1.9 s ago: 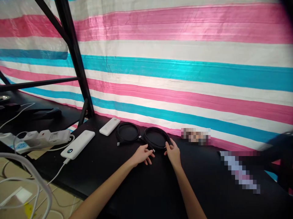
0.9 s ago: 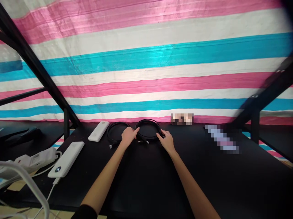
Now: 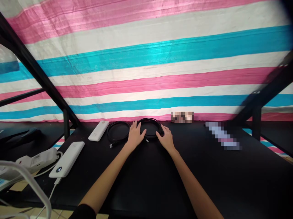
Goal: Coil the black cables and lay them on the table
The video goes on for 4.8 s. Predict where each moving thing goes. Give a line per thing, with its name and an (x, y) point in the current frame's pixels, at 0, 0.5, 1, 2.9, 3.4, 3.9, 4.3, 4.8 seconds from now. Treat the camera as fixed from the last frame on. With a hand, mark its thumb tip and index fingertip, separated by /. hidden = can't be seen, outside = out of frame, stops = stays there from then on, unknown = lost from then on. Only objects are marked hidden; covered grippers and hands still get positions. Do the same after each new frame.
black USB cable: (119, 132) (119, 132) (119, 132) (119, 132) (119, 132) (119, 132) (117, 138) (109, 153)
left hand: (145, 130)/(141, 123) (149, 136)/(148, 131) (142, 131)/(137, 124) unknown
right hand: (157, 132)/(160, 124) (156, 132)/(160, 126) (159, 132)/(160, 126) (162, 128)/(164, 124) (162, 128)/(163, 124) (161, 128)/(163, 124) (160, 129)/(162, 125) (152, 133)/(150, 130)

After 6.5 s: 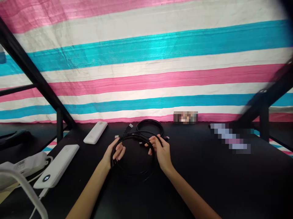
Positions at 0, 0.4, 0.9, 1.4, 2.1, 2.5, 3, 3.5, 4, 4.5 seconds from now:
black USB cable: (134, 157) (135, 154) (139, 160) (139, 159) (140, 144) (144, 139) (144, 145) (138, 142) (131, 148) (123, 147)
left hand: (120, 136)/(116, 151) (122, 141)/(113, 152) (131, 142)/(131, 141) (126, 142)/(127, 137) (111, 131)/(116, 138) (111, 131)/(115, 137) (128, 139)/(131, 138) (114, 133)/(113, 141) (107, 133)/(108, 141) (90, 132)/(99, 141)
right hand: (154, 135)/(150, 140) (151, 134)/(148, 138) (147, 138)/(144, 137) (149, 135)/(146, 136) (163, 128)/(160, 130) (169, 125)/(168, 133) (162, 130)/(158, 133) (167, 128)/(161, 133) (180, 126)/(172, 131) (197, 122)/(187, 127)

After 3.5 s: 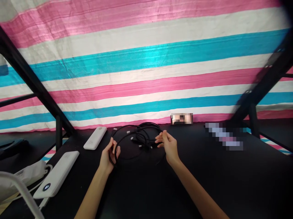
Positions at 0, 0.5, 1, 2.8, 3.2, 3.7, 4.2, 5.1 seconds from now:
black USB cable: (137, 144) (131, 150) (124, 150) (158, 188) (142, 203) (160, 183) (145, 181) (133, 172)
left hand: (114, 138)/(113, 145) (107, 138)/(109, 145) (91, 137)/(100, 146) (103, 165)/(106, 165) (111, 164)/(115, 161) (120, 168)/(119, 159) (156, 218)/(118, 166) (121, 172)/(131, 157)
right hand: (164, 129)/(159, 135) (176, 127)/(170, 132) (190, 122)/(182, 128) unknown

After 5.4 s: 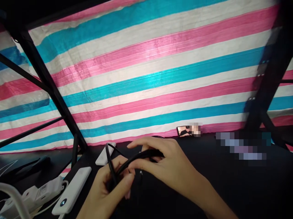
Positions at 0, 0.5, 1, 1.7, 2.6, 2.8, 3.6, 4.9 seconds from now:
black USB cable: (133, 163) (145, 149) (154, 148) (158, 142) (150, 150) (151, 149) (155, 116) (150, 149)
left hand: (129, 173)/(134, 169) (114, 148)/(112, 133) (133, 163)/(129, 142) (137, 165)/(135, 170) (146, 138)/(142, 139) (142, 129)/(137, 126) (133, 125)/(143, 129) (124, 121)/(129, 128)
right hand: (129, 164)/(127, 149) (150, 127)/(145, 122) (154, 126)/(150, 124) (162, 119)/(159, 115) (143, 134)/(138, 131) (146, 134)/(143, 134) (173, 109)/(171, 113) (148, 136)/(155, 144)

